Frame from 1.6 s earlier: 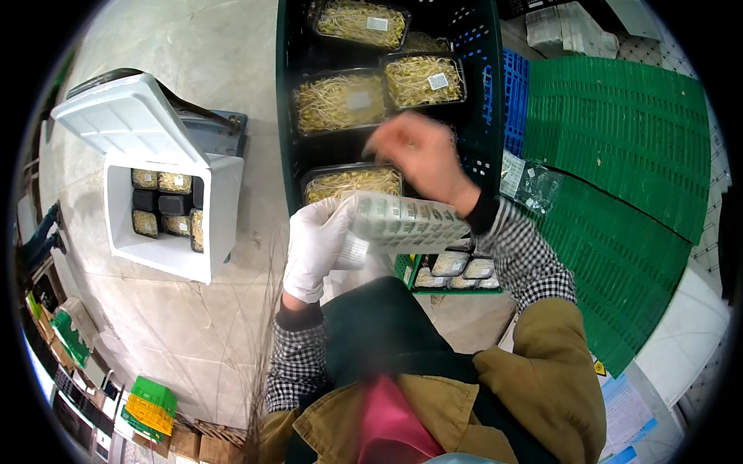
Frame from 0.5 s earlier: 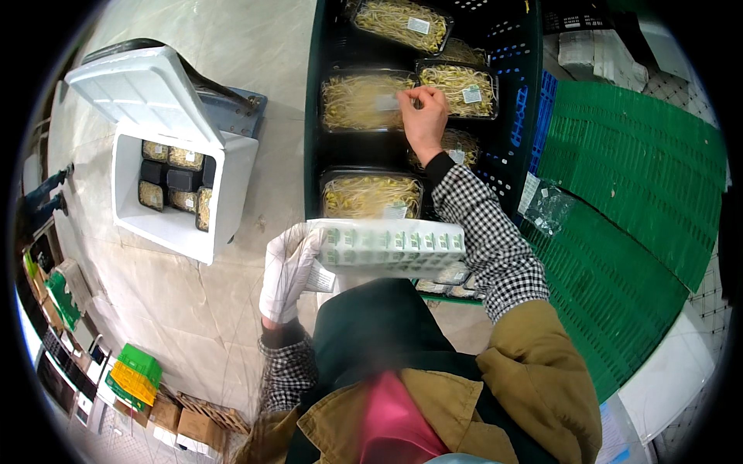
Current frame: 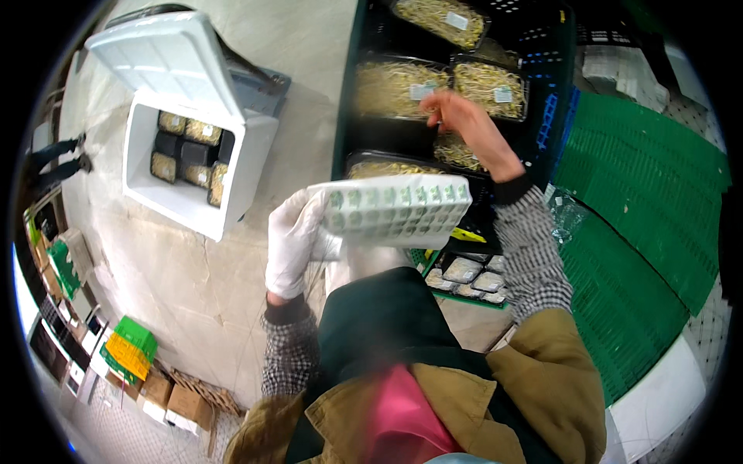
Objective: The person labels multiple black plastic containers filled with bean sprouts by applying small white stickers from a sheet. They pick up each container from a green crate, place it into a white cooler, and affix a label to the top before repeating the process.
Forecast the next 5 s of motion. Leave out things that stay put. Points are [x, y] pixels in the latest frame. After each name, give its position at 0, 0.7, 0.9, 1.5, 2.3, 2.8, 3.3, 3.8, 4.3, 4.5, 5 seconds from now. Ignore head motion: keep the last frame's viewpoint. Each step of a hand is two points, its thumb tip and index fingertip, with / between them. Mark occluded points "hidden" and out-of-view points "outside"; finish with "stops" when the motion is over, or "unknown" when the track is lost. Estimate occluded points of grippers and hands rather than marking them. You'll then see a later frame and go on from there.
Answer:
sheet of green stickers: [392, 210] [414, 221] [419, 232] [413, 223] [455, 237] [484, 292] [502, 271] stops
black tray of bean sprouts: [392, 169] [392, 169] [392, 169] [392, 169] [392, 169] [392, 169] [392, 169] [393, 185] [397, 203] [339, 229] [231, 218]
black tray of bean sprouts: [401, 89] [401, 89] [401, 89] [401, 89] [401, 89] [401, 89] [401, 89] [401, 89] [396, 90] [409, 88] [428, 91]
left hand: [322, 198]/[330, 192] [369, 192]/[369, 203] [374, 192]/[364, 194] [363, 205]/[366, 208] [446, 225]/[439, 200] [496, 289]/[492, 284] [514, 308]/[532, 290] [365, 161]/[363, 138] [348, 231]/[360, 210] [266, 261]/[269, 242] [190, 257]/[187, 246]
right hand: [432, 126]/[427, 110] [375, 181]/[373, 167] [368, 187]/[372, 180] [459, 19]/[472, 17] [492, 261]/[489, 234] [494, 299]/[487, 300] [496, 301]/[495, 297] [461, 169]/[465, 161] [432, 84]/[441, 107] [440, 78]/[456, 107] [455, 89]/[455, 110]

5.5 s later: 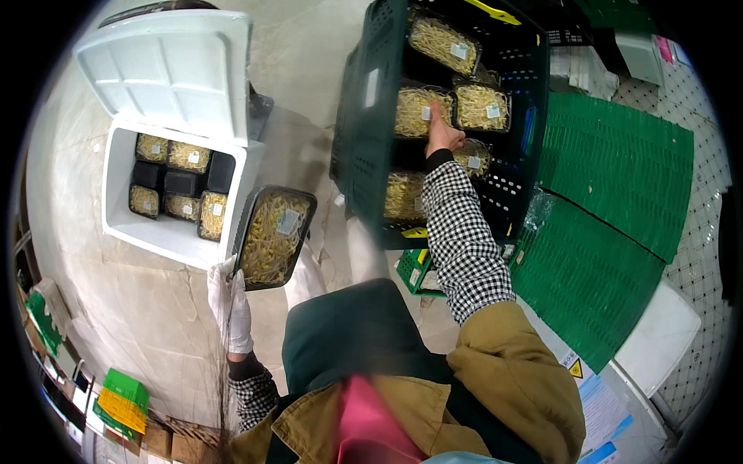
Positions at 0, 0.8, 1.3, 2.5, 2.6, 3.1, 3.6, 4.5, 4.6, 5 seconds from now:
black tray of bean sprouts: [273, 238] [293, 227] [233, 260] [179, 212] stops
black tray of bean sprouts: [421, 113] [415, 109] [471, 118] [173, 200] [166, 179] [189, 154] stops
black tray of bean sprouts: [445, 45] [445, 45] [445, 45] [445, 45] [445, 45] [445, 45] [445, 45] [208, 212] [178, 259] [160, 298]
black tray of bean sprouts: [482, 108] [482, 108] hidden hidden hidden hidden [480, 111] [379, 152] [252, 182] [130, 200]
left hand: [237, 274]/[236, 261] [261, 266]/[260, 251] [210, 303]/[205, 293] [172, 249]/[171, 246] [173, 252]/[171, 249] [203, 257]/[201, 247] [430, 118]/[417, 97] [186, 244]/[181, 231] [172, 284]/[171, 277] [161, 322]/[159, 317]
right hand: [433, 103]/[459, 134] [424, 110]/[459, 133] [510, 135]/[502, 130] [165, 203]/[177, 190] [158, 178]/[172, 164] [192, 219]/[192, 210] [513, 109]/[517, 91] [460, 165]/[456, 149] [326, 170]/[325, 158] [148, 201]/[146, 200]

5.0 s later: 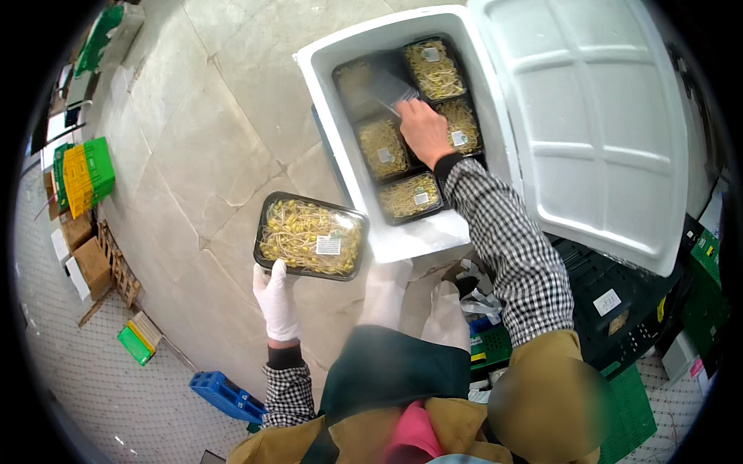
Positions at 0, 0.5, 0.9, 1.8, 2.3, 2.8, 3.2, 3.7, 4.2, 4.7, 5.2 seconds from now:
black tray of bean sprouts: [310, 237] [330, 184] [361, 98] [357, 86] stops
black tray of bean sprouts: [392, 90] [397, 72] stops
black tray of bean sprouts: [579, 361] [579, 361] [579, 361] [579, 361] [569, 342] [628, 372] [459, 185] [438, 136] [410, 129] stops
black tray of bean sprouts: [550, 366] [550, 366] [550, 366] [550, 366] [543, 351] [585, 386] [317, 262] [318, 250] [322, 237] [403, 183] [464, 133]
left hand: [280, 262]/[276, 248] [301, 206]/[296, 191] [327, 159]/[319, 147] [526, 386]/[528, 384] [560, 340]/[559, 337] [575, 380]/[583, 372] [289, 285]/[290, 276] [294, 272]/[295, 265] [297, 258]/[298, 253] [375, 205]/[375, 196] [401, 282]/[394, 261]
right hand: [402, 121]/[403, 117] [376, 111]/[377, 97] [385, 107]/[382, 109] [580, 369]/[583, 366] [585, 352]/[586, 350] [631, 402]/[635, 394] [496, 198]/[502, 196] [465, 153]/[470, 151] [397, 149]/[415, 119] [428, 201]/[424, 183] [450, 168]/[462, 167]

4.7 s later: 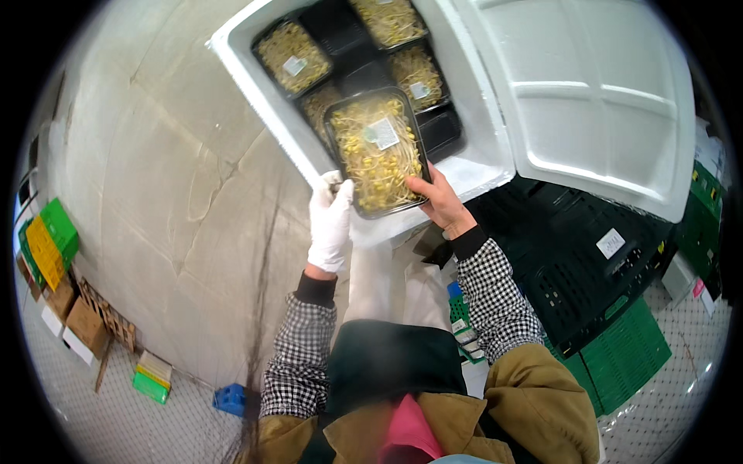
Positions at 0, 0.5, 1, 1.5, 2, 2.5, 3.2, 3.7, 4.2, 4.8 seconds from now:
sheet of green stickers: [498, 348] [498, 348] [498, 348] [486, 335] [537, 367] [546, 386] [572, 382] [607, 369] [615, 354] [610, 352]
black tray of bean sprouts: [377, 152] [438, 87] stops
left hand: [350, 186]/[348, 174] [398, 265]/[384, 241] [437, 317]/[439, 293] [477, 369]/[485, 354] [535, 390]/[564, 380] [558, 380]/[562, 366] [577, 364]/[570, 364] [591, 345]/[584, 351] [607, 331]/[599, 333] [609, 329]/[604, 326]
right hand: [412, 169]/[402, 147] [426, 124]/[439, 122] [462, 339]/[456, 339] [470, 339]/[462, 334] [524, 383]/[526, 379] [547, 387]/[546, 384] [599, 345]/[599, 340] [619, 251]/[617, 253] stops

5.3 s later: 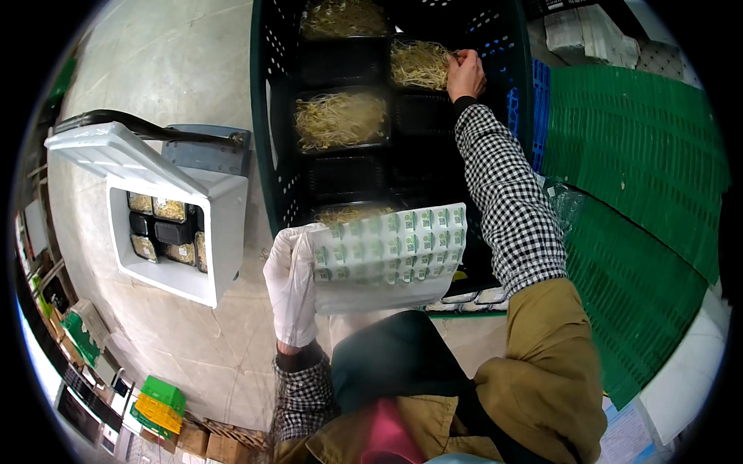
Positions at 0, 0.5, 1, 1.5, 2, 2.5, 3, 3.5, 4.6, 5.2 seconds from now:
sheet of green stickers: [389, 259] [383, 257] [381, 262] [387, 257] [376, 249] [371, 236] [374, 254] [382, 248] [388, 282] [362, 293]
left hand: [308, 236]/[320, 234] [303, 231]/[312, 217] [313, 218]/[323, 222] [307, 244]/[317, 249] [295, 240]/[308, 246] [285, 218]/[298, 221] [299, 243]/[312, 245] [304, 242]/[316, 243] [308, 264]/[317, 272] [286, 287]/[296, 292]
right hand: [449, 59]/[460, 58] [457, 57]/[462, 61] [350, 208]/[338, 187] [382, 7]/[389, 11] [379, 15]/[391, 3] [386, 12]/[385, 11] [371, 12]/[383, 9] [380, 12]/[392, 14] [378, 106]/[384, 107] [366, 109]/[391, 90]

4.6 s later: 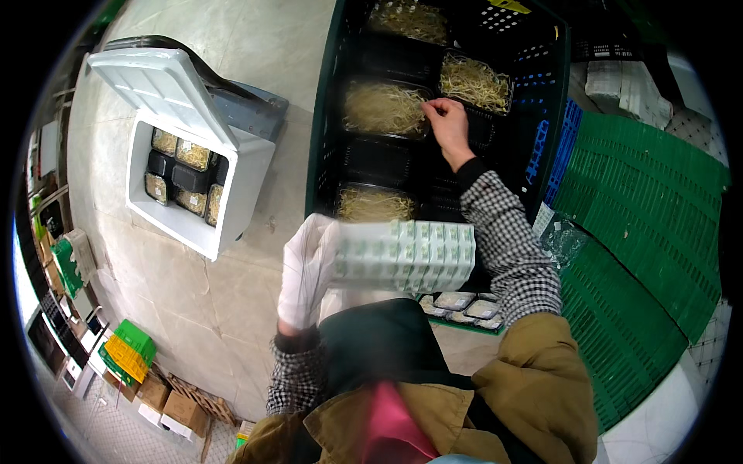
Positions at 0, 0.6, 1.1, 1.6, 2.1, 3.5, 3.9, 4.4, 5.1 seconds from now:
sheet of green stickers: [403, 256] [375, 262] [377, 262] [365, 295] [329, 321] [367, 288] [373, 269] [402, 296] [396, 303]
black tray of bean sprouts: [407, 21] [407, 21] hidden hidden hidden [445, 195] [453, 209] stops
left hand: [334, 223]/[339, 233] [306, 241]/[313, 249] [319, 227]/[322, 236] [312, 257]/[313, 267] [272, 296]/[272, 304] [302, 263]/[307, 273] [343, 251]/[331, 235] [381, 280]/[373, 274] [362, 301]/[357, 295]
right hand: [421, 104]/[426, 106] [409, 104]/[435, 92] [384, 217]/[381, 208] [374, 258]/[376, 253] [402, 199]/[410, 200] [456, 179]/[457, 165] [407, 264]/[406, 251] [403, 280]/[405, 271] [471, 182]/[475, 182]

